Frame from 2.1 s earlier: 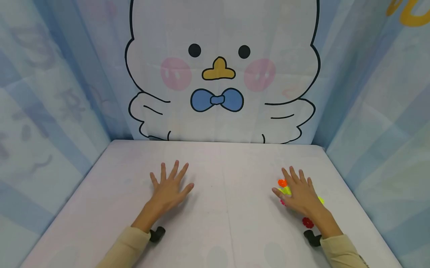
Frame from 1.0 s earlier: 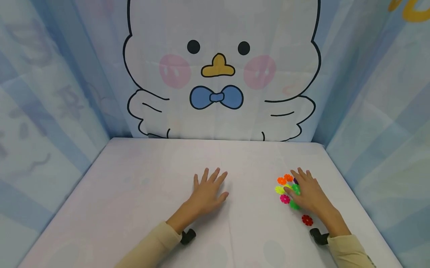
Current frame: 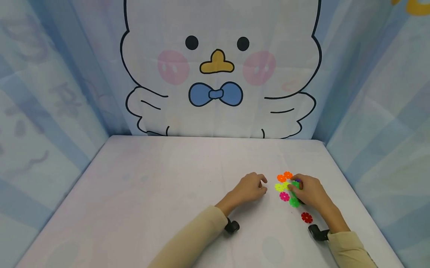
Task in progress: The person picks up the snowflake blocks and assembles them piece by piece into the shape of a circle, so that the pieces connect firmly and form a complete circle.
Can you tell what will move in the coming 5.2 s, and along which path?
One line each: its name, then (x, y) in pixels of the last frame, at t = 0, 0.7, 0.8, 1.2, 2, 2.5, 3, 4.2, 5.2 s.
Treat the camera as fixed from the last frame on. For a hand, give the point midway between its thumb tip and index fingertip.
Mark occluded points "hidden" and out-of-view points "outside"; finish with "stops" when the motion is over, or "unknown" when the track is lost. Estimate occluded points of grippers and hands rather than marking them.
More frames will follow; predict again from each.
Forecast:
yellow snowflake block: (279, 188) (279, 188) (279, 188) (280, 187) (262, 180) (225, 174) (213, 171) stops
yellow snowflake block: (285, 185) (285, 185) (285, 185) (287, 185) (286, 187) (270, 184) (247, 179) (221, 175) (218, 175)
left hand: (266, 186) (279, 185) (279, 185) (280, 186) (260, 179) (225, 174) (213, 172) stops
right hand: (290, 183) (288, 186) (288, 186) (288, 186) (288, 187) (272, 184) (250, 179) (224, 174) (221, 175)

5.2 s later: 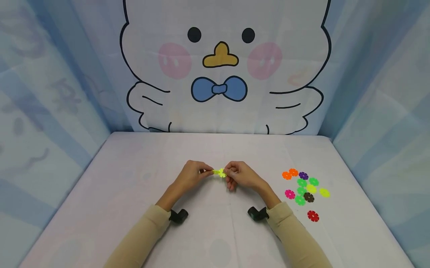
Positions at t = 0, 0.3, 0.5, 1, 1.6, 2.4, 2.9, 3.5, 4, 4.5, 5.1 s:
yellow snowflake block: (222, 173) (221, 174) (221, 173) (221, 174) (220, 175) stops
left hand: (215, 171) (215, 172) (216, 172) (216, 172) (218, 177) (219, 181) (219, 180) (215, 180) (215, 180) (215, 181) (218, 181)
right hand: (225, 173) (224, 174) (224, 174) (224, 173) (224, 175) (223, 178) (246, 172) (282, 169) (287, 175) stops

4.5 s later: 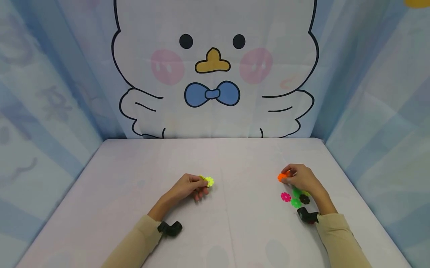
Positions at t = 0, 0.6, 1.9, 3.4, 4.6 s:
orange snowflake block: (282, 177) (282, 178) (236, 180) (220, 182) (219, 184)
right hand: (283, 177) (284, 177) (240, 180) (224, 184) (221, 185)

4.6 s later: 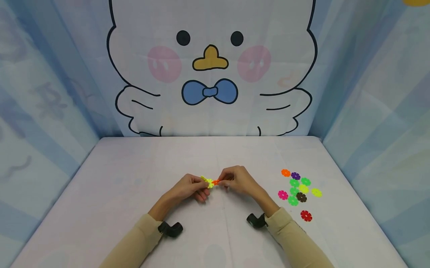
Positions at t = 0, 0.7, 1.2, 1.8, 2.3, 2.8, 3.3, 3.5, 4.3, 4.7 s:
orange snowflake block: (286, 173) (286, 173) (286, 173) (285, 173) (285, 173) (285, 173) (273, 174) (266, 175) (243, 178) (236, 180)
right hand: (219, 183) (220, 182) (229, 178) (270, 171) (286, 173) (287, 173) (276, 173) (269, 174) (246, 176) (239, 177)

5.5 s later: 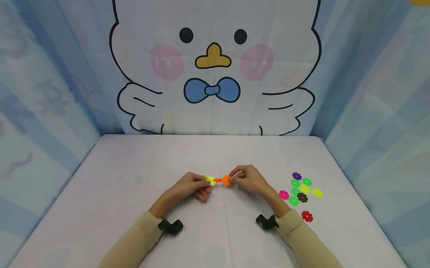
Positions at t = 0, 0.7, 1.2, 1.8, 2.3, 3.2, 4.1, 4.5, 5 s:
yellow snowflake block: (205, 177) (206, 177) (205, 177) (206, 178) (205, 177) (210, 167) stops
orange snowflake block: (226, 179) (226, 180) (225, 180) (224, 182) (223, 183) (218, 185) stops
right hand: (230, 179) (230, 179) (228, 179) (227, 180) (227, 182) (221, 183) (239, 176) (267, 171) (298, 173)

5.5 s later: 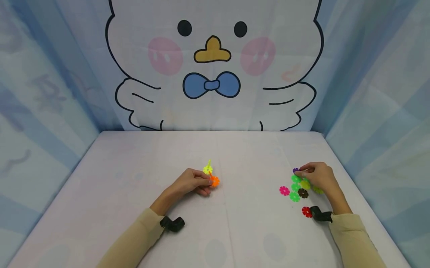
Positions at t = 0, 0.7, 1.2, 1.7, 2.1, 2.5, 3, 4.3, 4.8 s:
purple snowflake block: (296, 171) (297, 171) (272, 169) (244, 173) (228, 178) (223, 180) (222, 179) stops
right hand: (299, 172) (301, 171) (275, 169) (248, 174) (232, 179) (228, 180) (227, 180) (224, 181) (223, 182)

